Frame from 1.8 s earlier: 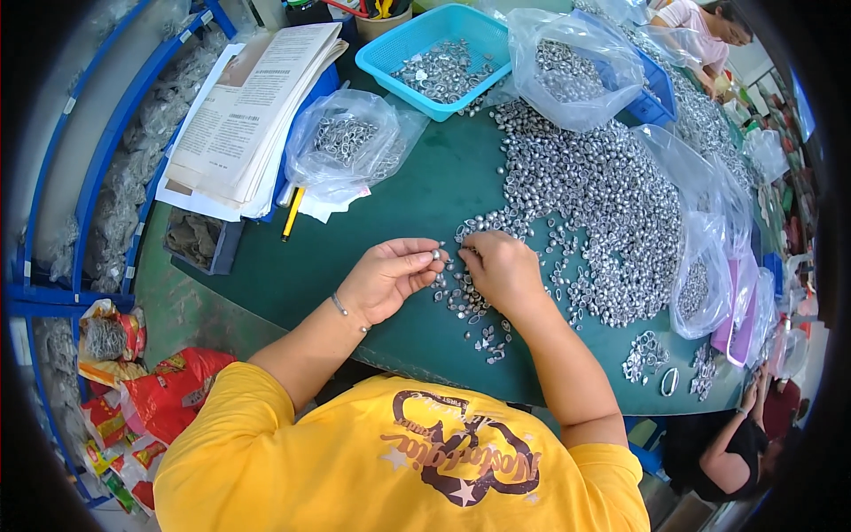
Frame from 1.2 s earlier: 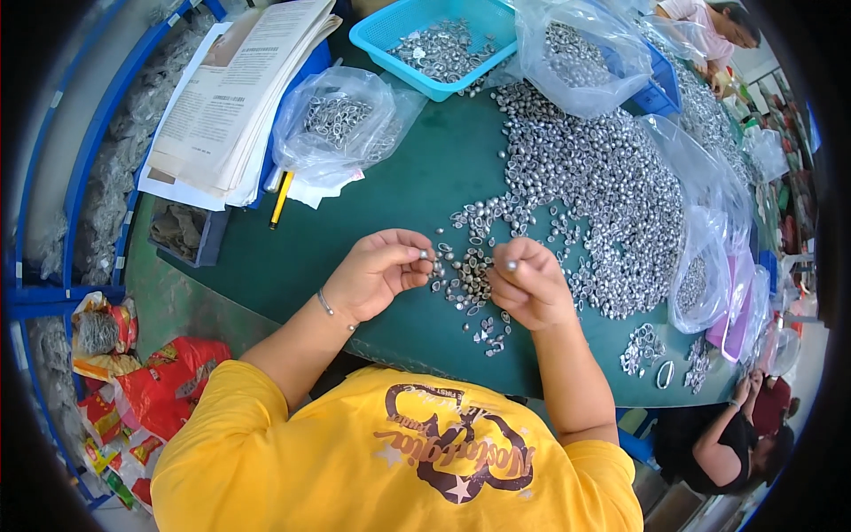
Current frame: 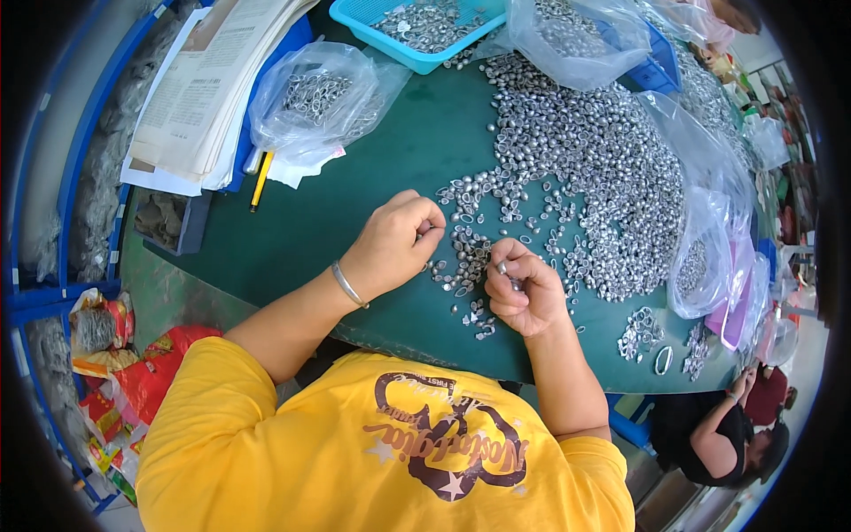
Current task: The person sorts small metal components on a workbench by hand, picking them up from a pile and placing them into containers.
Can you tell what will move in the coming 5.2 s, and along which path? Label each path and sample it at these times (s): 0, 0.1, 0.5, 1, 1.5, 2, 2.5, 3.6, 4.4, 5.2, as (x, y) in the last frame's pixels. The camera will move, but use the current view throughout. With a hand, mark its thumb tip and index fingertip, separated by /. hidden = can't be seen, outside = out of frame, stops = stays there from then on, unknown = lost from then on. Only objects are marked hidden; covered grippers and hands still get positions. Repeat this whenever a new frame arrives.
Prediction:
handful of small silver metal parts: (423, 230) (427, 227) (426, 225) (425, 221) (425, 232) (436, 234) (434, 233) hidden (452, 242) (451, 254)
few small silver metal caps: (507, 274) (508, 276) (482, 249) (502, 246) (460, 244) (490, 249) (522, 242) hidden hidden hidden
left hand: (439, 231)/(436, 225) (440, 228)/(440, 221) (451, 218)/(447, 208) (447, 235)/(446, 227) (443, 246)/(450, 233) (461, 237)/(462, 234) (458, 239)/(457, 235) (453, 253)/(450, 242) (449, 236)/(449, 233) (451, 239)/(456, 233)
right hand: (511, 265)/(503, 256) (510, 267)/(502, 257) (478, 248)/(484, 242) (489, 241)/(489, 238) (468, 251)/(474, 244) (477, 249)/(480, 233) (501, 234)/(499, 230) (489, 254)/(484, 247) (494, 219)/(482, 228) (463, 264)/(466, 252)

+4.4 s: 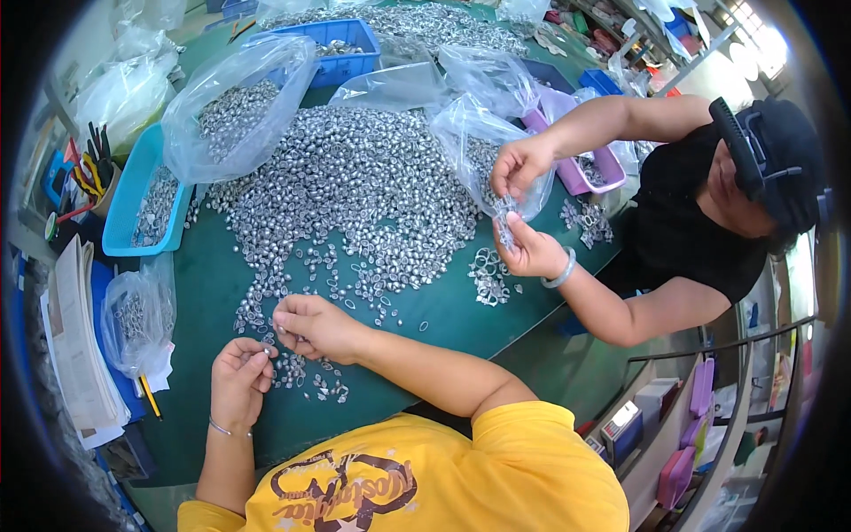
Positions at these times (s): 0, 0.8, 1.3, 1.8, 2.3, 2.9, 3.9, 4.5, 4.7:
handful of small silver metal parts: (266, 352) (272, 361) (271, 371) (270, 381) (271, 381) (274, 382) (313, 378) (305, 379) (306, 384)
silver openwork metal ornament: hidden hidden hidden hidden hidden (459, 246) (395, 302) (503, 217) (485, 220)
left hand: (260, 351)/(260, 348) (262, 352)/(265, 344) (277, 349)/(301, 338) (264, 354)/(274, 359) (264, 354)/(276, 360) (267, 353)/(278, 360) (321, 349)/(331, 348) (313, 354)/(320, 351) (307, 362)/(319, 352)
right hand: (274, 316)/(275, 327) (276, 365)/(276, 353) (279, 399)/(276, 390) (436, 272)/(438, 260) (489, 240)/(494, 223) (463, 261)/(459, 235) (403, 306)/(399, 290) (514, 225)/(518, 210) (496, 220)/(498, 207)

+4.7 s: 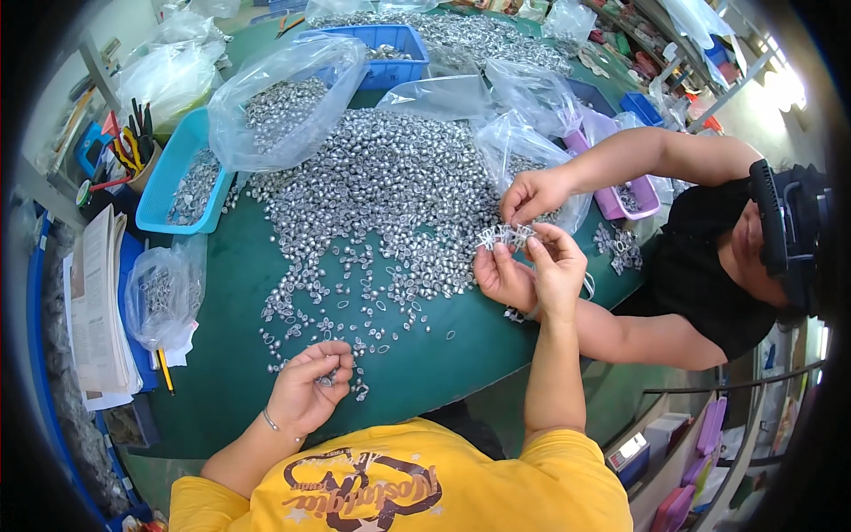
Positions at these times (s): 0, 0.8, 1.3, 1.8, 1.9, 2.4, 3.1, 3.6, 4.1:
handful of small silver metal parts: (326, 378) (244, 385) (244, 423) (241, 432) (241, 432) (259, 421) (272, 391) (267, 395) (263, 371)
silver openwork metal ornament: (520, 237) (612, 242) hidden hidden hidden hidden hidden hidden hidden
few small silver metal caps: hidden hidden hidden (318, 354) (317, 354) (336, 359) (349, 383) hidden hidden
left hand: (330, 357)/(343, 349) (229, 361)/(240, 351) (235, 398)/(237, 390) (234, 406)/(236, 403) (233, 407)/(237, 405) (257, 392)/(265, 389) (297, 386)/(292, 385) (267, 378)/(278, 368) (274, 363)/(269, 357)
right hand: (531, 238)/(534, 226) (542, 215)/(545, 202) (318, 349)/(305, 343) (319, 346)/(312, 348) (321, 347)/(312, 349) (340, 357)/(336, 355) (355, 381)/(351, 379) (319, 361)/(305, 355) (301, 353)/(298, 349)

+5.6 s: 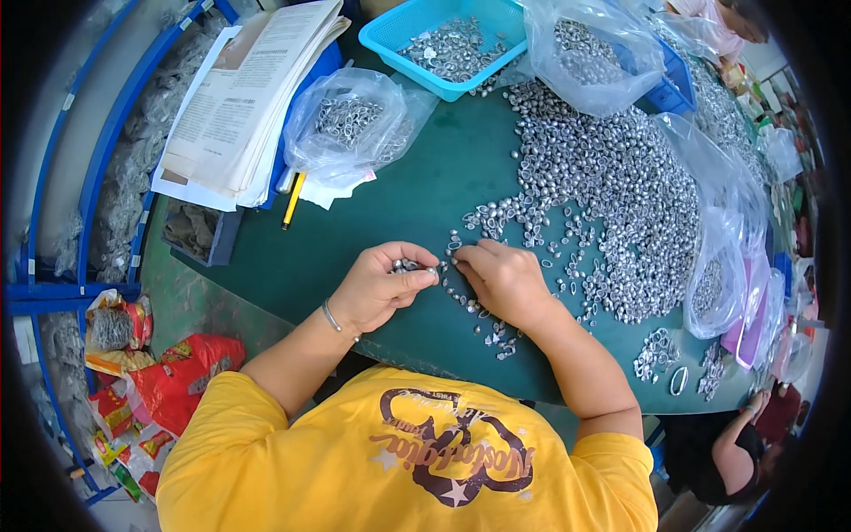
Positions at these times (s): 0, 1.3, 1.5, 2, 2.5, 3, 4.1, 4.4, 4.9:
handful of small silver metal parts: (406, 267) (453, 230) (460, 225) (453, 243) (429, 233) (478, 261) hidden hidden (463, 268)
few small silver metal caps: hidden hidden hidden (523, 255) (580, 278) hidden (519, 229) (538, 256) hidden
left hand: (426, 277)/(433, 264) (485, 222)/(487, 213) (479, 230)/(481, 223) (480, 255)/(482, 251) (453, 223)/(463, 230) (498, 271)/(501, 261) (494, 276)/(499, 266) (503, 277)/(501, 271) (486, 234)/(487, 246)
right hand: (467, 265)/(463, 253) (510, 224)/(510, 218) (524, 227)/(523, 225) (525, 253)/(517, 255) (592, 268)/(585, 274) (540, 229)/(541, 227) (524, 238)/(524, 228) (542, 264)/(538, 254) (522, 218)/(522, 214)

